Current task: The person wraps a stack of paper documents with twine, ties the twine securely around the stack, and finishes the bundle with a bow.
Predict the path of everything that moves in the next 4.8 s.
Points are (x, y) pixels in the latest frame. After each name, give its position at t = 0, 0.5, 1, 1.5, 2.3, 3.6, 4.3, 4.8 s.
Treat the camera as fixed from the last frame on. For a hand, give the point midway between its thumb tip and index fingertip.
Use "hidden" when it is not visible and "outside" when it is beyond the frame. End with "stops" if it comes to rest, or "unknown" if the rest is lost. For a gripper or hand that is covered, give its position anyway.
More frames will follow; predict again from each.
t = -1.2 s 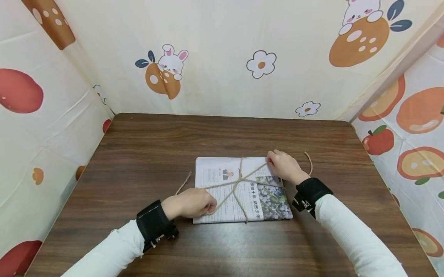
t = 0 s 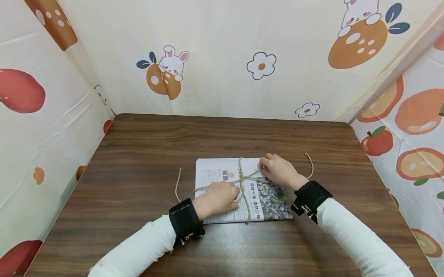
left hand: (235, 203) (238, 196) (224, 201) (221, 202) (210, 191) (234, 181) (232, 175) (224, 175)
right hand: (262, 170) (260, 173) (261, 172) (262, 172) (273, 169) (275, 170) (272, 167) (278, 166)

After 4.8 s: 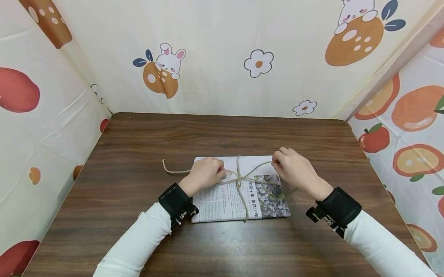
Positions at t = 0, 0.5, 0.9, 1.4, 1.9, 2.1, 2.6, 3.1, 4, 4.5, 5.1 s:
left hand: (222, 174) (225, 172) (229, 172) (229, 172) (228, 173) (228, 173) (229, 174) (232, 174) (236, 174) (244, 186) (240, 182)
right hand: (276, 164) (274, 161) (262, 162) (243, 173) (231, 180) (232, 177) (248, 171) (251, 174) (250, 181) (251, 183) (248, 187)

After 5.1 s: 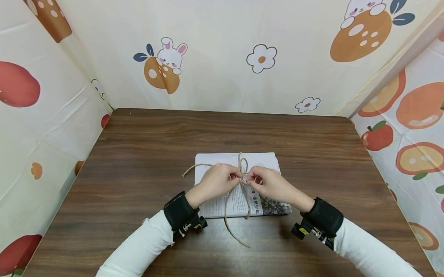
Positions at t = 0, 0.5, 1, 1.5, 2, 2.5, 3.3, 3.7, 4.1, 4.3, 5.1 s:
brown jute twine: (243, 177) (241, 176) (239, 177) (235, 176) (234, 176) (237, 175) (240, 175) stops
left hand: (241, 180) (240, 178) (235, 178) (231, 178) (231, 179) (232, 180) (230, 180) (229, 180) (230, 179) (231, 179) (237, 179)
right hand: (249, 184) (243, 186) (244, 182) (236, 178) (234, 180) (243, 173) (254, 168) (261, 167) (260, 172) (258, 175) (250, 181)

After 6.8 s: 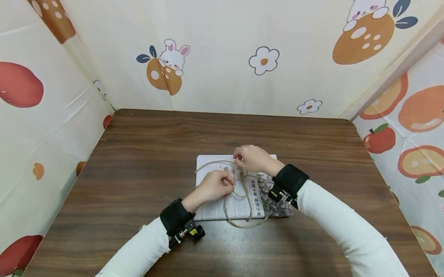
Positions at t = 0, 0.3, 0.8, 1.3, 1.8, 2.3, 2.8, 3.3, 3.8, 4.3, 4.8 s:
left hand: (233, 188) (232, 190) (230, 190) (223, 188) (211, 188) (201, 186) (195, 186) (190, 189) (189, 191) (200, 188) (226, 188)
right hand: (235, 160) (233, 162) (234, 160) (247, 157) (260, 157) (273, 158) (282, 157) (292, 157) (292, 158) (284, 155) (262, 166)

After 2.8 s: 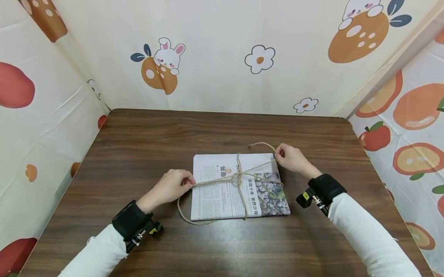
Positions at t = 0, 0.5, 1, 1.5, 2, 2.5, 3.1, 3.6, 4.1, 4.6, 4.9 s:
left hand: (191, 186) (186, 189) (185, 191) (197, 188) (222, 187) (227, 187) (224, 191) (226, 190) (220, 188) (228, 179) (230, 175)
right hand: (278, 156) (288, 156) (289, 157) (280, 154) (259, 165) (256, 170) (257, 163) (258, 165) (260, 170) (261, 167) (262, 167)

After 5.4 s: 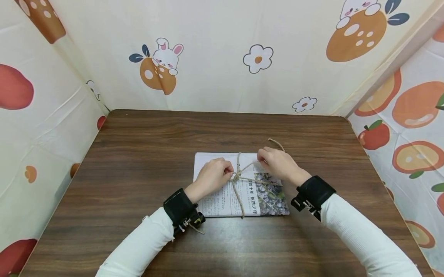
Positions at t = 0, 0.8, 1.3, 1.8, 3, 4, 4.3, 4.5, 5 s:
left hand: (231, 174) (230, 178) (231, 178) (233, 175) (218, 161) (216, 181) (226, 193) (232, 195) (230, 185)
right hand: (261, 162) (237, 156) (235, 162) (238, 174) stops

